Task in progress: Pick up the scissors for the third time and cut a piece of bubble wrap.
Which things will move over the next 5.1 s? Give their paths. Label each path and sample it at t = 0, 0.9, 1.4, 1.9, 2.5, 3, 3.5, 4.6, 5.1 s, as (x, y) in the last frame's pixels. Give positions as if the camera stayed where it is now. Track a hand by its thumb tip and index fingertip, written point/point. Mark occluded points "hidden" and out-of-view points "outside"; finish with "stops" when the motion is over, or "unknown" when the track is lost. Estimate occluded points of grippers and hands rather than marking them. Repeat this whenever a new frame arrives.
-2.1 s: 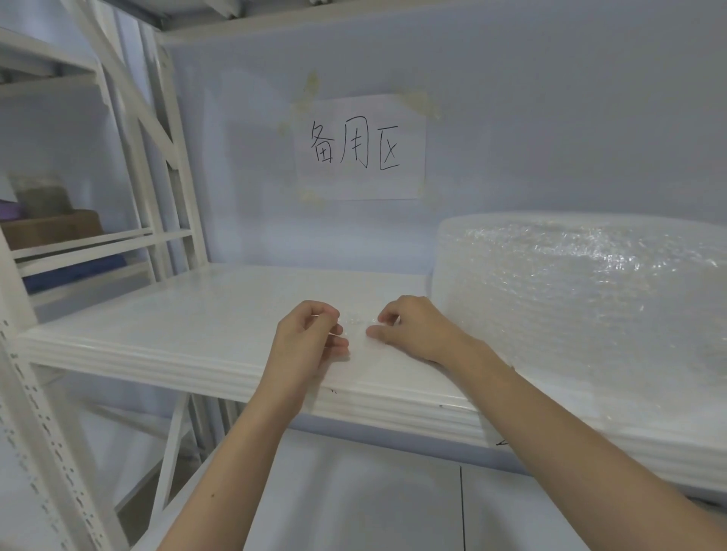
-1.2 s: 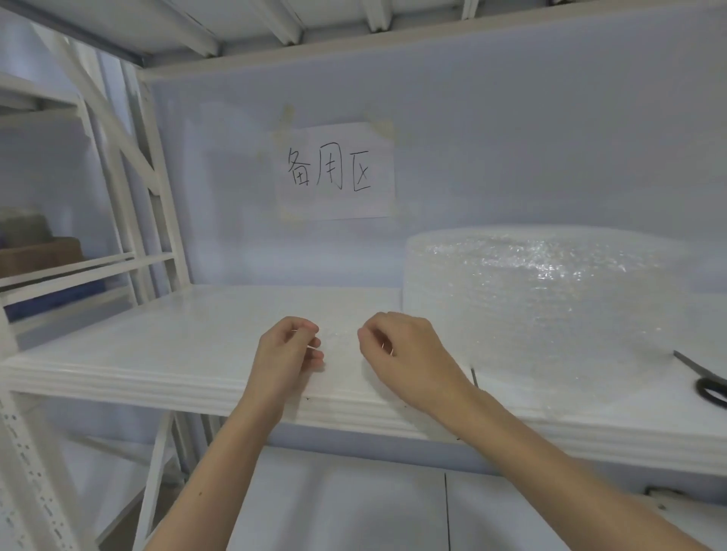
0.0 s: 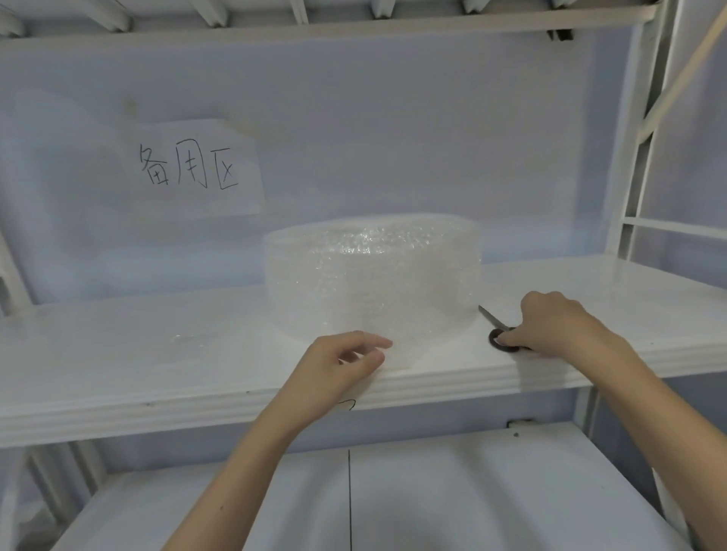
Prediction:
black-handled scissors: (503, 333) (460, 437) (428, 440) (397, 397) (397, 399) (399, 413) (393, 390) stops
left hand: (382, 351)/(394, 346) (374, 340)/(379, 345) (370, 338)/(375, 345) (374, 339)/(375, 351) (373, 347)/(372, 357) (368, 351)/(370, 358) (375, 356)/(373, 364) (378, 326)/(370, 361) (356, 339)/(359, 368)
right hand: (500, 337)/(533, 329) (452, 484)/(438, 483) (425, 452)/(425, 488) (394, 397)/(393, 436) (383, 411)/(400, 442) (390, 421)/(396, 459) (376, 394)/(395, 435) (377, 413)/(398, 441) (383, 398)/(393, 440)

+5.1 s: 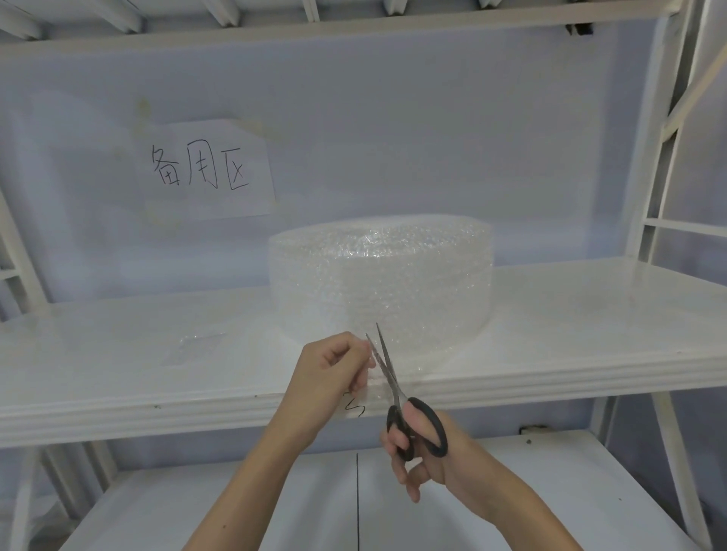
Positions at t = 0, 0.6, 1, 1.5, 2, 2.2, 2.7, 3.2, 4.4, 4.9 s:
black-handled scissors: (402, 402) (396, 392) (393, 392) (393, 388) (387, 387) (390, 388) (394, 395) (384, 376) (382, 352) (382, 343)
left hand: (366, 344)/(370, 374) (374, 347)/(368, 377) (363, 338)/(365, 365) (367, 341)/(362, 374) (371, 344)/(364, 373) (367, 330)/(364, 366) (360, 338)/(358, 369) (366, 344)/(361, 378) (373, 354)/(368, 384) (379, 354)/(370, 389)
right hand: (394, 407)/(404, 450) (378, 404)/(399, 439) (379, 410)/(393, 443) (380, 398)/(396, 437) (367, 398)/(384, 430) (370, 393)/(388, 432) (386, 407)/(398, 445) (369, 379)/(379, 422) (368, 359)/(352, 402) (362, 343)/(361, 389)

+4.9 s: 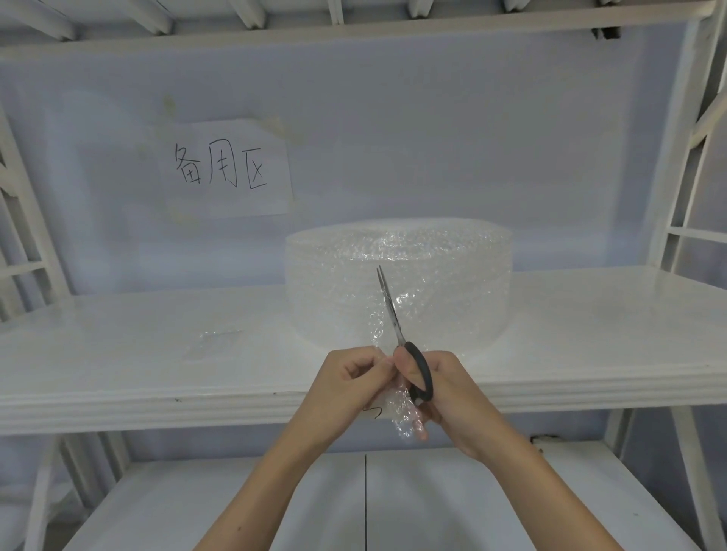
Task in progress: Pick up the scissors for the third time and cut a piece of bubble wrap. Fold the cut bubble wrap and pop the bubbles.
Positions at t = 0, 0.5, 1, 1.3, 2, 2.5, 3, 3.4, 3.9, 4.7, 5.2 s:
black-handled scissors: (404, 345) (431, 303) (541, 293) (533, 309) (517, 330) (527, 335) stops
small strip of bubble wrap: (395, 392) (390, 397) (388, 370) (386, 371) (382, 364) (327, 358) (288, 349) (273, 350) (276, 346) (284, 345) (285, 351)
left hand: (400, 356)/(391, 391) (395, 366)/(378, 396) (392, 351)/(389, 381) (390, 349)/(387, 378) (386, 344)/(389, 366) (326, 333)/(328, 325) (295, 336)/(297, 337) (282, 338)/(293, 322) (272, 333)/(297, 325) (299, 338)/(308, 337) (298, 338)/(305, 334)
right hand: (386, 344)/(382, 390) (400, 316)/(409, 347) (508, 298)/(523, 333) (521, 310)/(546, 348) (529, 318)/(549, 332) (337, 343)/(337, 356) (294, 318)/(289, 315) (287, 319)/(280, 317) (287, 349)/(273, 335) (302, 331)/(292, 327) (294, 353)/(284, 347)

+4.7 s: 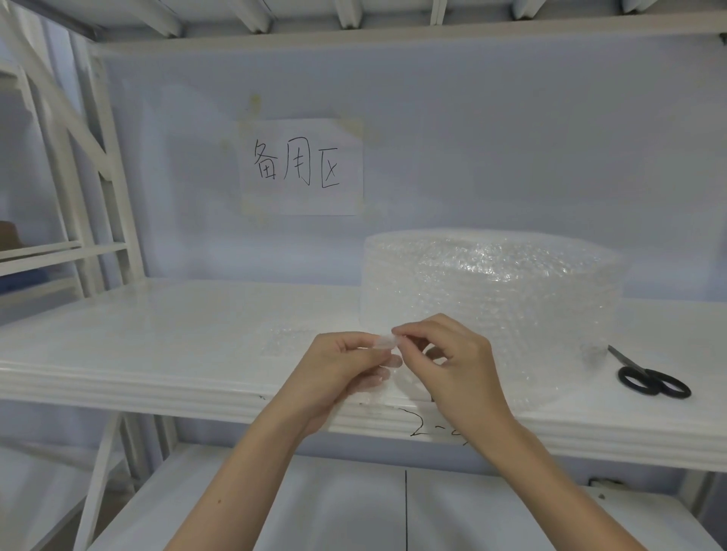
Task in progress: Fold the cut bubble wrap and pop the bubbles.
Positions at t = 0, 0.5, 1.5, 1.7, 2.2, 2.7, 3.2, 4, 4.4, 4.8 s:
small strip of bubble wrap: (382, 356) (381, 362) (365, 361) (336, 362) (310, 335) (306, 340) (300, 341) (293, 339) (292, 340) (276, 341)
left hand: (391, 349)/(400, 349) (388, 348)/(394, 345) (369, 349)/(372, 326) (346, 345)/(347, 318) (301, 347)/(297, 326) (233, 297)/(241, 300) (230, 311)/(246, 312) (237, 313)/(254, 311) stops
right hand: (399, 342)/(389, 337) (391, 366)/(379, 357) (378, 344)/(378, 326) (354, 331)/(350, 338) (319, 304)/(319, 303) (327, 317)/(328, 312) (321, 326)/(329, 326) (313, 328)/(325, 341) (309, 312)/(309, 312) (288, 344)/(282, 320)

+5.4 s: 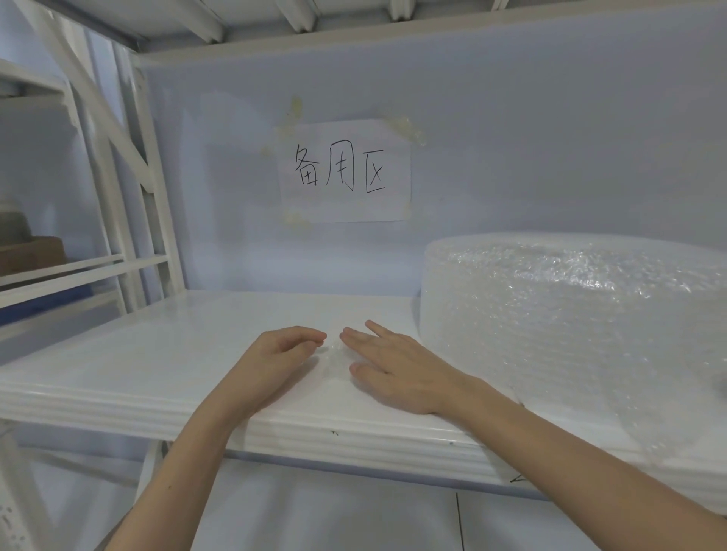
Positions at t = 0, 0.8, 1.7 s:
small strip of bubble wrap: (338, 361) (340, 362) (358, 363)
left hand: (312, 341)/(329, 336) (311, 340)/(330, 337) (289, 335)/(311, 332)
right hand: (354, 363)/(343, 330) (362, 354)/(348, 324) (402, 357)/(405, 363)

